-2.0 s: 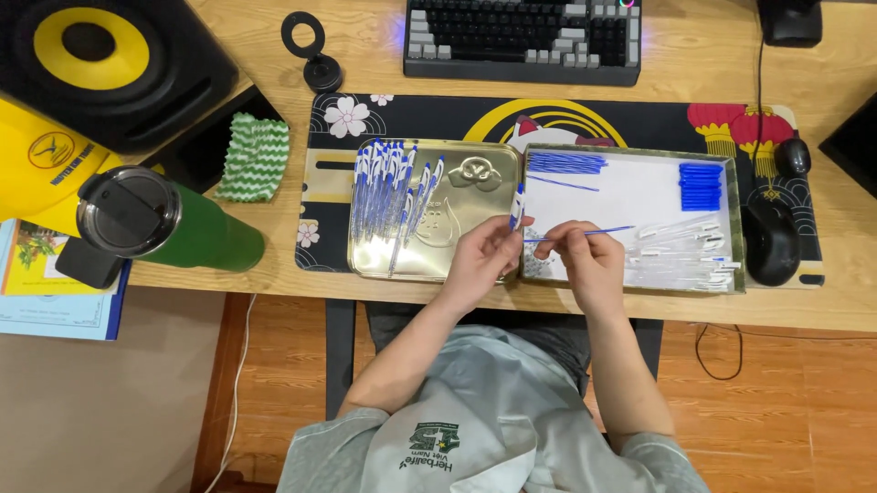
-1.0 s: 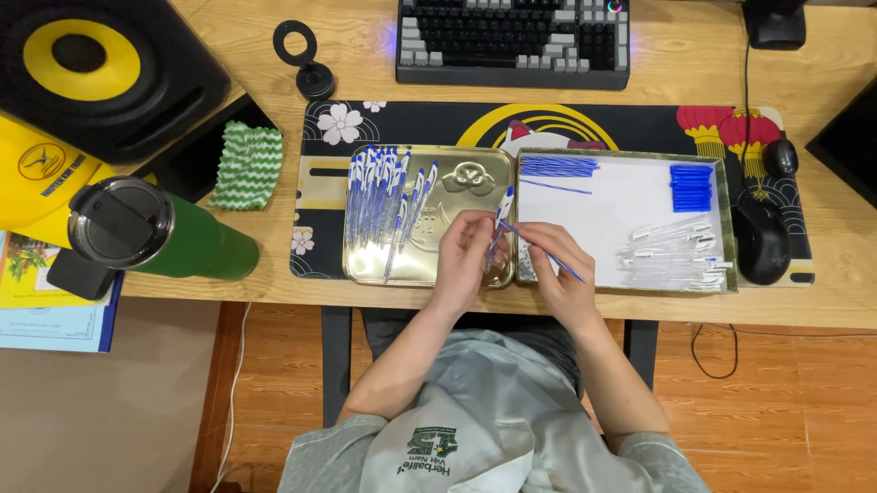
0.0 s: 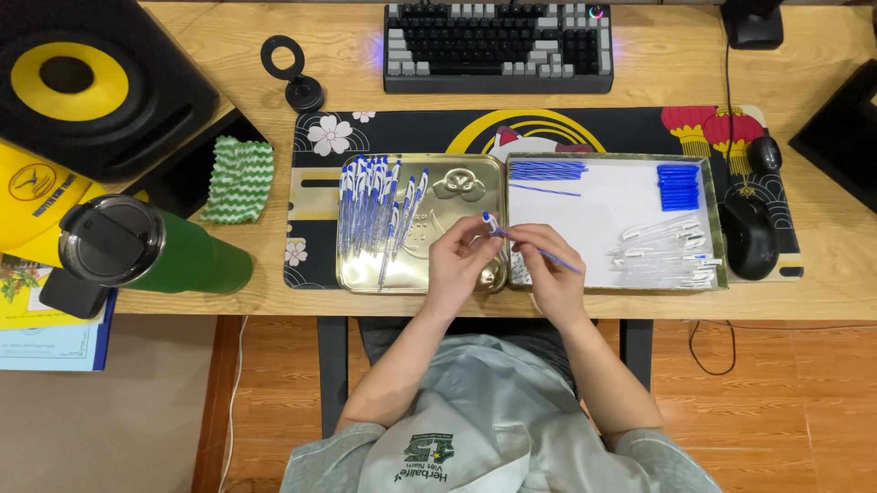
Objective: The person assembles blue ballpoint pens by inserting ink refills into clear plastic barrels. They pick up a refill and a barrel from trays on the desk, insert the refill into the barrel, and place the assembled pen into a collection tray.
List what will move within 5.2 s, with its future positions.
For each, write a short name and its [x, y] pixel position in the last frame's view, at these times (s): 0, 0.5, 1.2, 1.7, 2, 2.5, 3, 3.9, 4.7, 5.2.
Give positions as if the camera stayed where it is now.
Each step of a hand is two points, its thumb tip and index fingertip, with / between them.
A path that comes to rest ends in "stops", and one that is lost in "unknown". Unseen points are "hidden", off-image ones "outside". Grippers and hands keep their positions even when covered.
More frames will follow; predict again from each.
thin blue ink refill: [543, 252] [563, 232] [651, 166] [615, 180] [617, 172] [632, 175] [602, 189] [568, 211] [648, 163] [607, 175]
clear pen barrel with white clip: [493, 231] [502, 244] [501, 241] [481, 229] [480, 227] [479, 227] [481, 242] [533, 217] [649, 129] [623, 144]
blue pen plunger: [486, 218] [524, 226] [613, 173] hidden hidden hidden hidden [645, 173] stops
thin blue ink refill: hidden hidden hidden hidden hidden hidden [488, 262] [530, 219] [524, 223] [516, 216]
left hand: [500, 239]/[491, 220] [514, 251]/[505, 232] [503, 252]/[505, 234] [484, 241]/[485, 225] [482, 240]/[484, 222] [482, 239]/[483, 221] [483, 240]/[468, 197] [487, 232]/[488, 217] [510, 249]/[512, 238] [504, 245]/[506, 235]
right hand: [523, 241]/[509, 234] [550, 227]/[531, 212] [609, 167]/[605, 153] [604, 187]/[606, 177] [613, 180]/[617, 172] [628, 182]/[629, 172] [584, 194]/[580, 185] [524, 222]/[520, 213] [598, 156]/[598, 147] [552, 180]/[550, 172]

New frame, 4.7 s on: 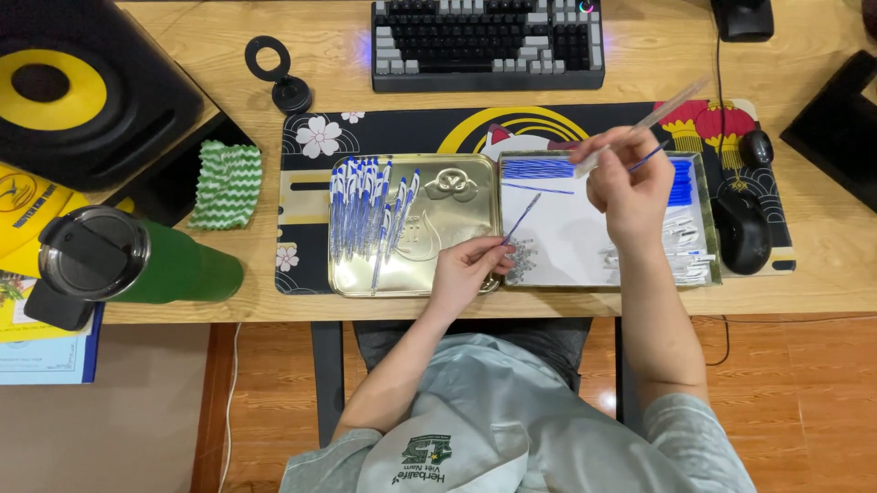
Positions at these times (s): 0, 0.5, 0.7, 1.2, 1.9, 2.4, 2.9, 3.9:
thin blue ink refill: [641, 162] [600, 174] [534, 210] [536, 212] [545, 174] [569, 163] [694, 191] [672, 200]
clear pen barrel with white clip: [641, 127] [617, 142] [528, 201] [527, 199] [533, 165] [557, 147] [659, 206] [643, 195]
thin blue ink refill: [518, 223] [510, 216] [489, 203] [476, 191] [474, 240] [508, 214] [544, 187] [544, 187]
left hand: [503, 250]/[506, 239] [497, 246]/[500, 236] [482, 235]/[484, 224] [476, 226]/[480, 215] [477, 232]/[486, 218] [466, 232]/[477, 221] [456, 230]/[468, 220] [432, 224]/[430, 212]
right hand: [590, 155]/[590, 146] [545, 180]/[543, 173] [530, 217]/[529, 211] [519, 220]/[515, 215] [554, 176]/[550, 167] [567, 170]/[563, 153] [682, 217]/[682, 216] [656, 212]/[652, 212]

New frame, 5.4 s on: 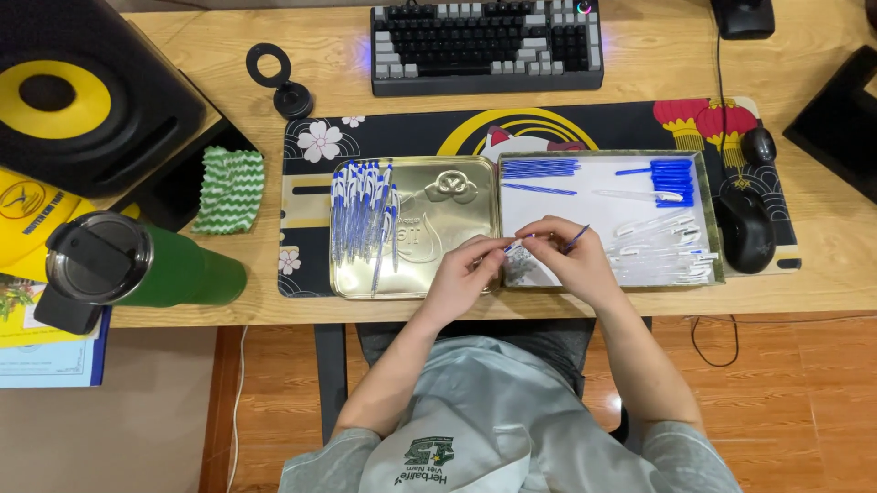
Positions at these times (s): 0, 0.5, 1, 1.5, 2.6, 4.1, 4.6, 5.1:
thin blue ink refill: [574, 240] [560, 244] [535, 273] [546, 253] [545, 258] [558, 252] stops
clear pen barrel with white clip: [502, 253] [490, 249] [482, 240] [488, 245] [490, 266] stops
blue pen plunger: hidden [488, 226] [465, 222] [477, 235] [515, 248] stops
left hand: [502, 253]/[513, 242] [497, 249]/[496, 231] [486, 244]/[482, 229] [497, 250]/[488, 233] [512, 267]/[499, 245] [554, 480]/[594, 482] [542, 476]/[567, 480] [539, 471]/[570, 476]
right hand: [526, 238]/[519, 228] [547, 234]/[516, 254] [507, 254]/[493, 246] [511, 245]/[503, 245] stops

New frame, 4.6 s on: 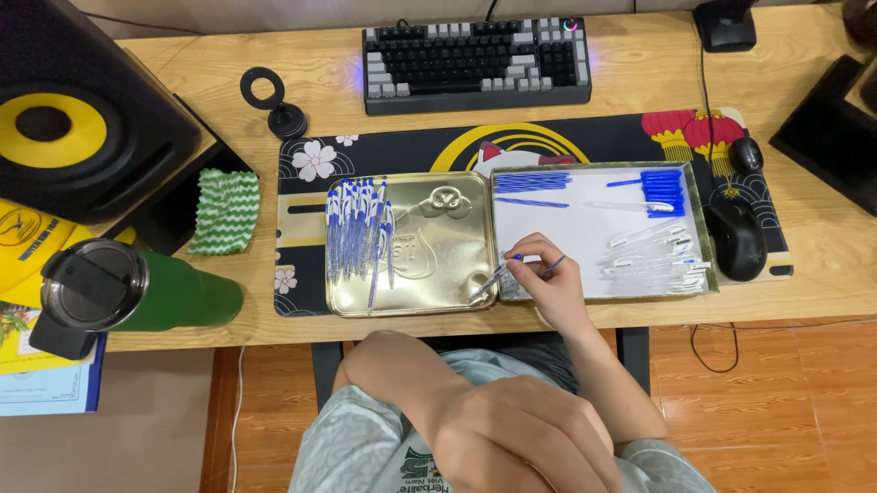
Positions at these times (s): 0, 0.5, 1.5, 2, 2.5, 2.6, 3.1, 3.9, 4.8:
thin blue ink refill: [554, 266] [551, 266] [547, 267] [550, 268] [590, 268] [594, 266] [610, 229] [637, 183] [520, 296]
clear pen barrel with white clip: [493, 279] [492, 279] [490, 277] [491, 278] [519, 264] [516, 264] [512, 276] [467, 265] [465, 270]
blue pen plunger: [518, 257] [516, 257] [512, 257] [515, 259] [551, 249] [550, 251] [577, 222] [649, 191] hidden
left hand: outside outside outside outside [525, 270]/[523, 251] [521, 268]/[522, 257] [512, 281]/[520, 268] [470, 269]/[479, 246] [444, 237]/[461, 233]
right hand: [510, 262]/[507, 261] [509, 262]/[506, 262] [506, 262]/[502, 262] [508, 262]/[505, 264] [548, 251]/[545, 247] [547, 249]/[543, 249] [581, 220]/[573, 215] [647, 182]/[644, 177] [486, 292]/[476, 283]

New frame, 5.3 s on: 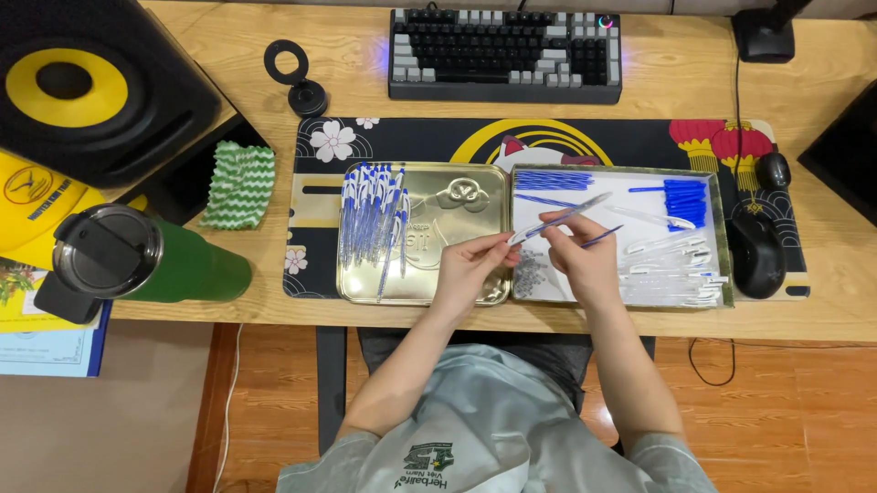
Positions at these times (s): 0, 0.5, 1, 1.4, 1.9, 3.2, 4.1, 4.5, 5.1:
thin blue ink refill: [598, 238] [671, 218] [597, 230] [615, 171] [545, 217] [562, 184] [701, 248] [698, 264] [728, 269]
clear pen barrel with white clip: [559, 219] [652, 169] [584, 194] [609, 135] [529, 200] [549, 166] [672, 260] [666, 277] hidden
thin blue ink refill: [548, 225] [541, 237] [525, 230] [492, 223] [472, 203] [474, 244] hidden hidden hidden
left hand: [506, 247]/[511, 235] [518, 259]/[525, 248] [511, 253]/[516, 244] [487, 245]/[490, 235] [470, 234]/[474, 223] [487, 242]/[492, 217] [395, 248]/[398, 221] [393, 261]/[394, 236] [409, 230]/[398, 228]
right hand: [548, 231]/[546, 221] [615, 181]/[622, 177] [547, 216]/[545, 205] [572, 170]/[573, 158] [536, 233]/[537, 230] [568, 191]/[570, 178] [683, 268]/[685, 265] [677, 287]/[679, 283] [693, 275]/[692, 272]

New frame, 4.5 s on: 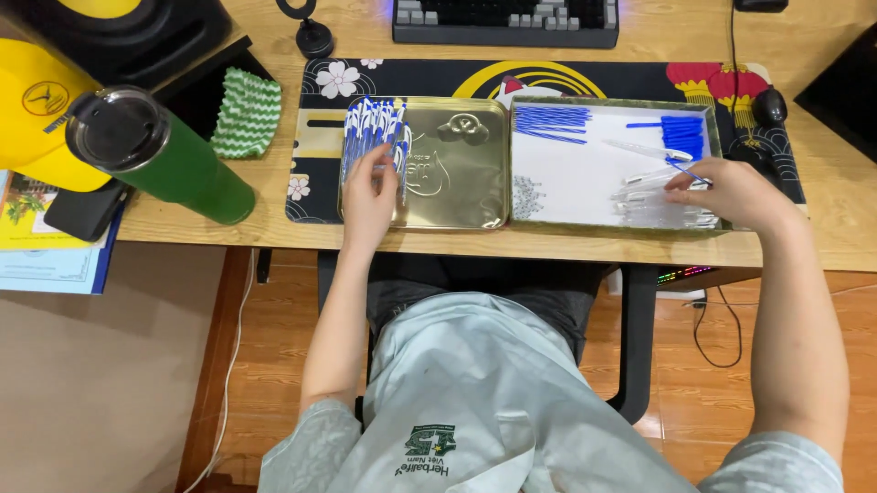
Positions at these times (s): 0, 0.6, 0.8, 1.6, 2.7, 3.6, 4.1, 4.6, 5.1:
thin blue ink refill: [688, 171] [715, 160] [717, 171] [573, 245] [540, 274] [533, 277] [583, 248] [569, 255] [730, 160]
clear pen with white clip: [404, 156] [413, 149] [418, 147] [524, 261] [495, 240] [496, 241] [503, 251] [505, 258] [514, 249]
left hand: [389, 166]/[391, 144] [406, 158]/[397, 156] [412, 159]/[404, 158] [518, 263]/[524, 246] [495, 239]/[490, 220] [496, 242]/[492, 225] [512, 255]/[505, 237] [518, 256]/[512, 249] [525, 258]/[525, 244]
right hand: [668, 194]/[671, 196] [682, 170]/[681, 170] [693, 171]/[667, 177] [555, 245]/[538, 227] [514, 254]/[503, 244] [512, 255]/[504, 246] [579, 240]/[553, 226] [530, 245]/[530, 235] [678, 140]/[677, 138]

